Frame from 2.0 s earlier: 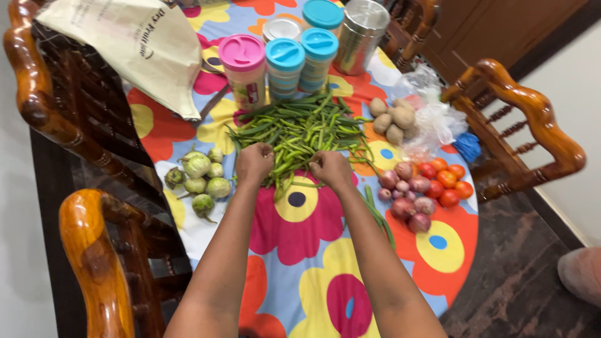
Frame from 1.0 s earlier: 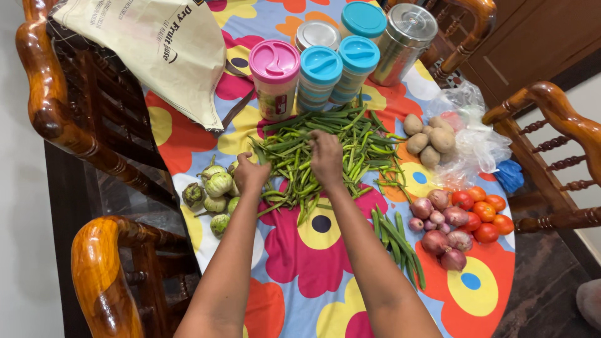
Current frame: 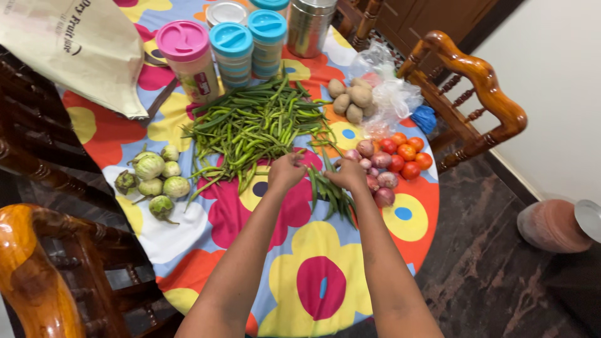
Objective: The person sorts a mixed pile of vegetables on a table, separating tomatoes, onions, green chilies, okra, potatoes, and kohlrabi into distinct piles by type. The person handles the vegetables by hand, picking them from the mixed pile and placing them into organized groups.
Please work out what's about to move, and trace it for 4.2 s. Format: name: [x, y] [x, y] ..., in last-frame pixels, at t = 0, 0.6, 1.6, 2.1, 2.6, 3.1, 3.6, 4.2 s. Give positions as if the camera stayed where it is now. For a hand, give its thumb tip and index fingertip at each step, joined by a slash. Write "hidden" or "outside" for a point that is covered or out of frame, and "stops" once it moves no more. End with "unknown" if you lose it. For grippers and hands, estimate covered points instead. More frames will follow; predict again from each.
curved light green chili: hidden hidden hidden [246, 158] [247, 214] [232, 210] stops
long light green chili: hidden hidden hidden hidden hidden [200, 186] [200, 187] [197, 170]
slender green chili: hidden hidden hidden hidden hidden hidden [247, 185] [236, 171]
left hand: [304, 167]/[300, 157] [295, 170]/[291, 161] [232, 154]/[229, 151] [235, 151]/[230, 138] [235, 192]/[233, 185] [240, 185]/[233, 183] [234, 184]/[231, 183] [224, 177]/[222, 175]
right hand: [324, 173]/[335, 166] [328, 180]/[339, 174] [245, 155]/[245, 143] [262, 164]/[265, 157] [264, 209]/[263, 203] [252, 176]/[245, 169] [259, 178]/[253, 174] [263, 192]/[264, 187]

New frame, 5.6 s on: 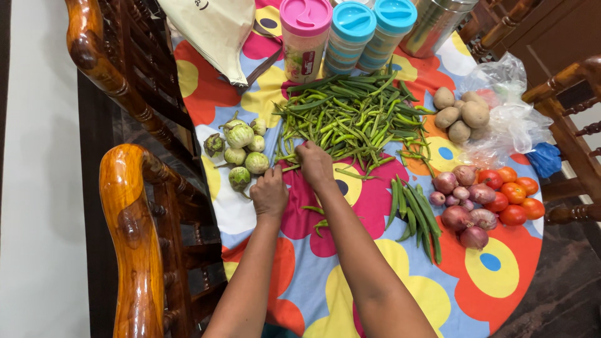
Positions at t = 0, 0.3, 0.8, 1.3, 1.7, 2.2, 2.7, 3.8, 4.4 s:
small green chili: hidden hidden hidden hidden hidden [344, 172] [344, 215] stops
left hand: [279, 179]/[278, 169] [288, 171]/[287, 165] [301, 166]/[301, 154] [300, 169]/[294, 149] [301, 170]/[295, 149] [304, 170]/[297, 149] [320, 158]/[314, 136] stops
right hand: [300, 155]/[298, 152] [327, 143]/[333, 140] [331, 179]/[331, 173] [315, 161]/[309, 158] [318, 161]/[309, 156] [348, 167]/[345, 162] [348, 142]/[343, 132] [370, 164]/[365, 152] [373, 138]/[375, 136]

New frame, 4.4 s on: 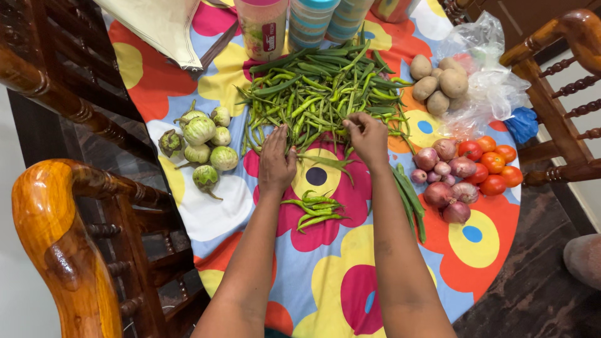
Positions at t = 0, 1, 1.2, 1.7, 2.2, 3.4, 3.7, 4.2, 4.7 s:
plump light green chili: [348, 130] [321, 187] stops
bright green chili: hidden [369, 145] [369, 145] [369, 145] [369, 145] [369, 145] [369, 145] [361, 145] [383, 129]
right hand: [347, 122]/[349, 120] [329, 165]/[325, 160] [331, 152]/[325, 148] [331, 135]/[333, 131] [331, 125]/[334, 123] [332, 168]/[332, 160] [331, 161]/[326, 156] [364, 146]/[359, 139] [380, 142]/[386, 133]

